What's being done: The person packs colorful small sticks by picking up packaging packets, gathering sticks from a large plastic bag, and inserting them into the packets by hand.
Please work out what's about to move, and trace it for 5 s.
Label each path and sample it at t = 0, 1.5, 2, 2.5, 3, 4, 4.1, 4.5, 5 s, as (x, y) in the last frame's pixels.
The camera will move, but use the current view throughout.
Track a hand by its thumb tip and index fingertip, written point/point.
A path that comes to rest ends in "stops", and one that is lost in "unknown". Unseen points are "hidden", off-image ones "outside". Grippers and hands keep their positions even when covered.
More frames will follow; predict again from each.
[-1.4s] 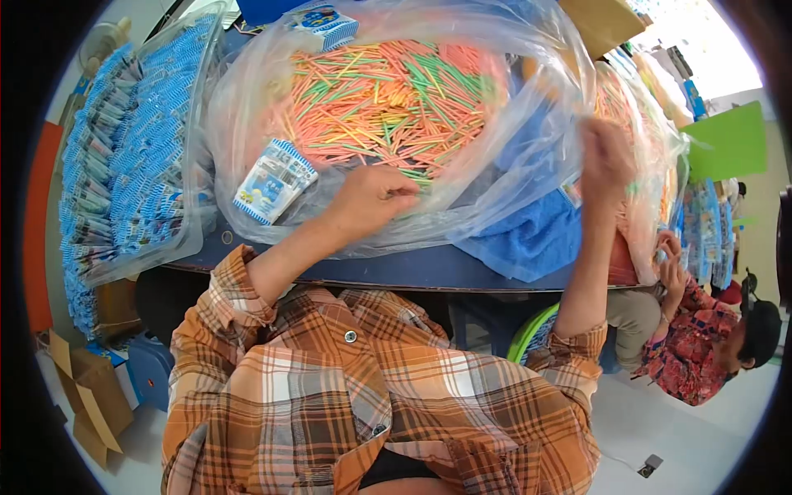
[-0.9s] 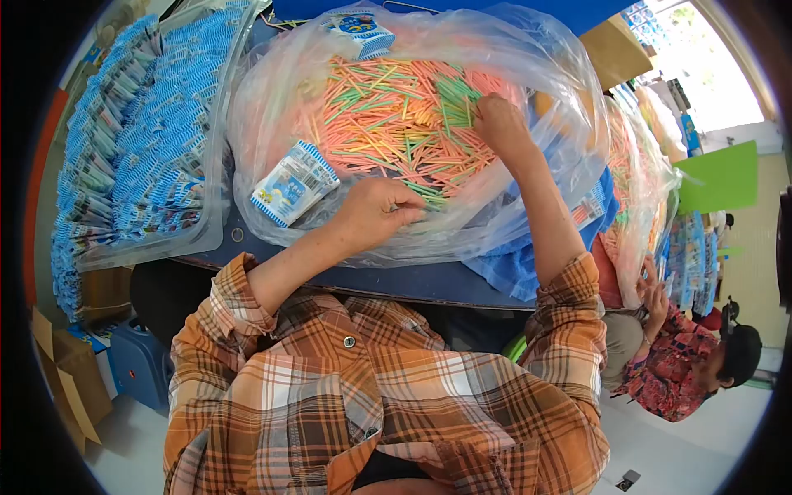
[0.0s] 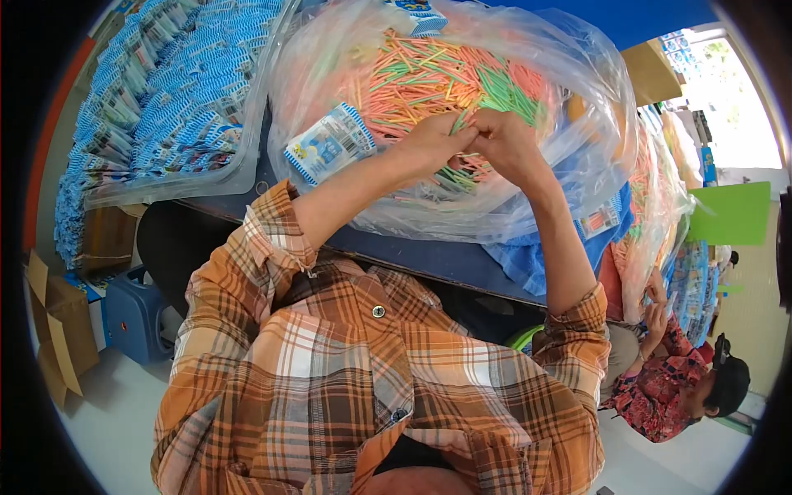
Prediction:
blue and white striped packet: (329, 144) (329, 144) (329, 144) (349, 138) (342, 123) (399, 145) (406, 151) (414, 161) (422, 165)
bunch of pink and green sticks: (462, 124) (436, 147) (436, 160) (431, 174) (426, 185) (462, 160) (465, 153) (446, 154) (466, 154)
left hand: (480, 129)/(471, 143) (453, 168)/(441, 144) (439, 184)/(442, 172) (342, 143)/(337, 102) (350, 136)/(346, 114) (392, 150)/(397, 138) (401, 154)/(405, 142) (407, 167)/(410, 161) (409, 160)/(407, 160)
right hand: (467, 143)/(472, 141) (426, 159)/(451, 117) (406, 151)/(423, 153) (409, 165)/(432, 167) (412, 160)/(434, 162) (456, 116)/(471, 141) (453, 99)/(470, 132) (430, 111)/(456, 131) (456, 94)/(473, 122)

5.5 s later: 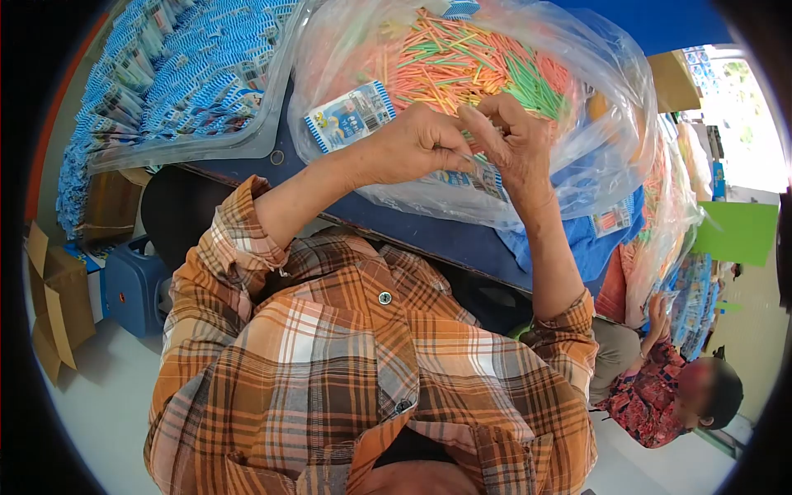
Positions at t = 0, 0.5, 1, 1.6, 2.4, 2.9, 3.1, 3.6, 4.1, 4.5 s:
blue and white striped packet: (475, 177) (459, 137) (463, 151) (468, 146) (453, 148) (459, 129) (455, 137) (459, 145) (471, 147) (469, 162)
bunch of pink and green sticks: (485, 146) (512, 145) (498, 146) (500, 143) (526, 148) (524, 156) (518, 169) (493, 191) (527, 172) (503, 150)
left hand: (468, 168)/(459, 164) (447, 138)/(447, 135) (453, 159)/(454, 153) (458, 152)/(453, 157) (448, 142)/(450, 144) (456, 123)/(456, 132) (451, 128)/(458, 128) (457, 132)/(464, 136) (456, 149)/(455, 145) (454, 164)/(454, 157)
right hand: (462, 115)/(476, 120) (512, 98)/(521, 124) (491, 101)/(506, 119) (497, 104)/(513, 120) (537, 103)/(545, 121) (523, 111)/(531, 133) (511, 128)/(524, 150) (481, 150)/(502, 164) (519, 119)/(533, 151) (496, 105)/(515, 130)

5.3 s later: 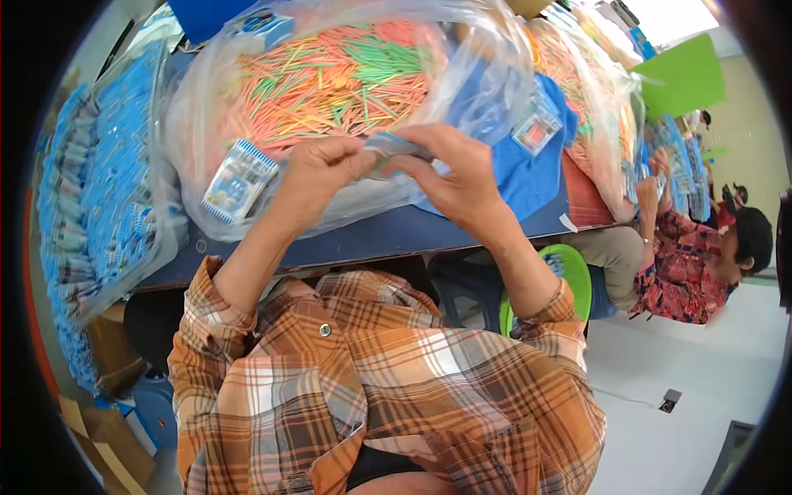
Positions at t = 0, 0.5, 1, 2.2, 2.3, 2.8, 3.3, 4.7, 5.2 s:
blue and white striped packet: (396, 150) (541, 133) stops
bunch of green sticks: hidden hidden (377, 60) (330, 110) (314, 115) (270, 125) (287, 139) (295, 169) (316, 175)
left hand: (368, 157)/(376, 155) (358, 189)/(360, 177) (360, 191)/(361, 180) (343, 107)/(341, 130) (335, 108)/(333, 129) (263, 96)/(279, 104) (296, 122)/(320, 124) (317, 155)/(329, 147) (304, 201)/(286, 157)
right hand: (397, 162)/(404, 136) (566, 116)/(570, 108) (387, 68)/(388, 61) (340, 137)/(332, 103) (333, 140)/(317, 83) (318, 160)/(338, 160) (312, 158)/(327, 159) (302, 206)/(274, 142) (294, 150)/(313, 149)

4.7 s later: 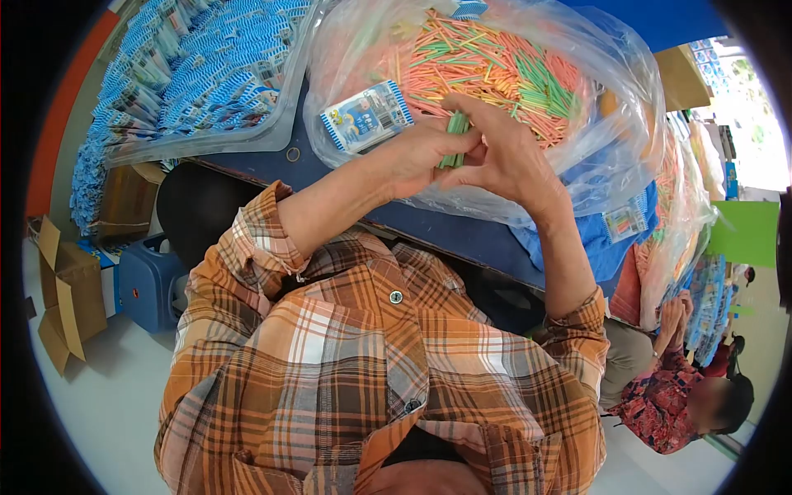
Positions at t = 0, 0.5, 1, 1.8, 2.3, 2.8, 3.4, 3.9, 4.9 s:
blue and white striped packet: (366, 116) (366, 116) (371, 100) (398, 112) (439, 132) (457, 116) (457, 116) (474, 134) (617, 212)
bunch of green sticks: (455, 139) (465, 154) (459, 154) (447, 153) (485, 169) (525, 153) (528, 160) (522, 153) (601, 211)
left hand: (480, 139)/(488, 139) (441, 170)/(449, 124) (370, 104)/(361, 77) (396, 103)/(397, 94) (436, 121)/(445, 113) (443, 109)/(446, 111) (450, 110)/(453, 113) (458, 132)/(462, 123) (497, 174)/(499, 168)
right hand: (446, 173)/(456, 106) (460, 123)/(474, 132) (447, 146)/(467, 154) (417, 143)/(447, 139) (466, 136)/(482, 147) (510, 118)/(527, 135) (513, 123)/(526, 143) (507, 105)/(518, 133) (621, 217)/(634, 206)

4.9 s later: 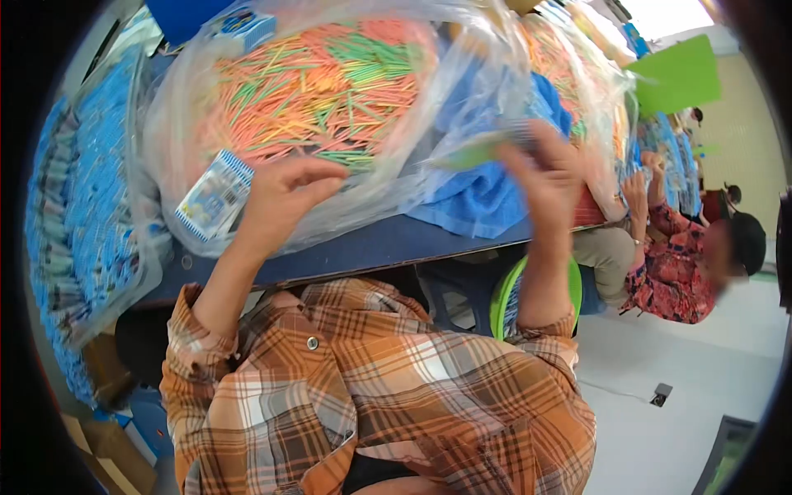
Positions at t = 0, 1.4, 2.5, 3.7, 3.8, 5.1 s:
blue and white striped packet: (485, 147) hidden (514, 140) stops
blue and white striped packet: (215, 196) (215, 196) (241, 174) (220, 209) stops
bunch of yellow and green sticks: hidden (357, 52) (323, 129) (267, 145) (251, 150) (281, 148)
left hand: (336, 185)/(339, 176) (207, 199)/(199, 165) (215, 169)/(212, 159) (275, 125)/(300, 139) (263, 127)/(286, 143) (292, 127)/(316, 138)
right hand: (498, 147)/(506, 127) (374, 69)/(377, 66) (312, 137)/(330, 142) (296, 172)/(305, 135) (297, 196)/(304, 173) (307, 146)/(306, 142)

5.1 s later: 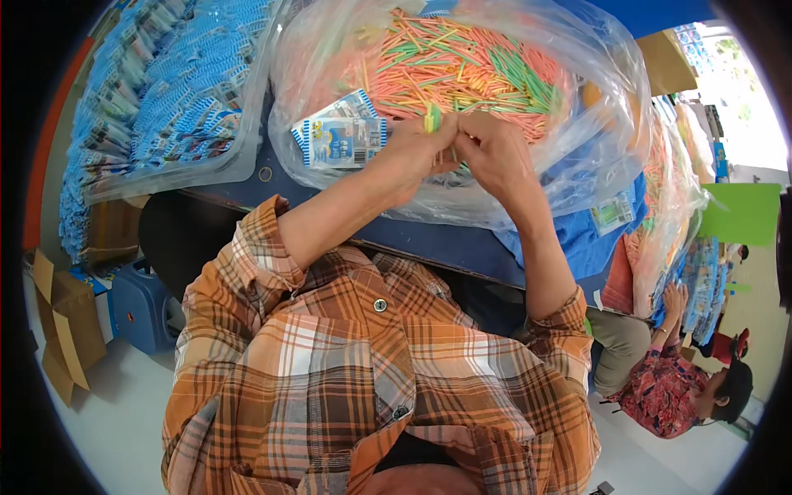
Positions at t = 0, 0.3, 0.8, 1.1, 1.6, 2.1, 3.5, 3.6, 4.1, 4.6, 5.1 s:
blue and white striped packet: (344, 142) (344, 142) (344, 142) (344, 142) (354, 139) (355, 114) (418, 128) (419, 133) (463, 137) (611, 213) (623, 212)
bunch of yellow and green sticks: (433, 121) (419, 135) (426, 161) (427, 162) (427, 164) (428, 166) (464, 127) (458, 125) hidden hidden hidden
left hand: (456, 110)/(466, 130) (449, 130)/(457, 137) (456, 184)/(452, 159) (427, 189)/(428, 159) (342, 136)/(346, 114) (334, 99)/(342, 89) (405, 133)/(409, 121) (410, 135)/(414, 125) (439, 149)/(438, 149) (339, 136)/(346, 98) (334, 137)/(340, 101)
right hand: (459, 133)/(457, 128) (431, 178)/(438, 87) (414, 165)/(428, 132) (391, 150)/(409, 156) (414, 148)/(432, 155) (410, 144)/(434, 151) (457, 78)/(473, 105) (451, 77)/(469, 101) (467, 148)/(479, 134) (630, 211)/(641, 206) (524, 119)/(524, 112)

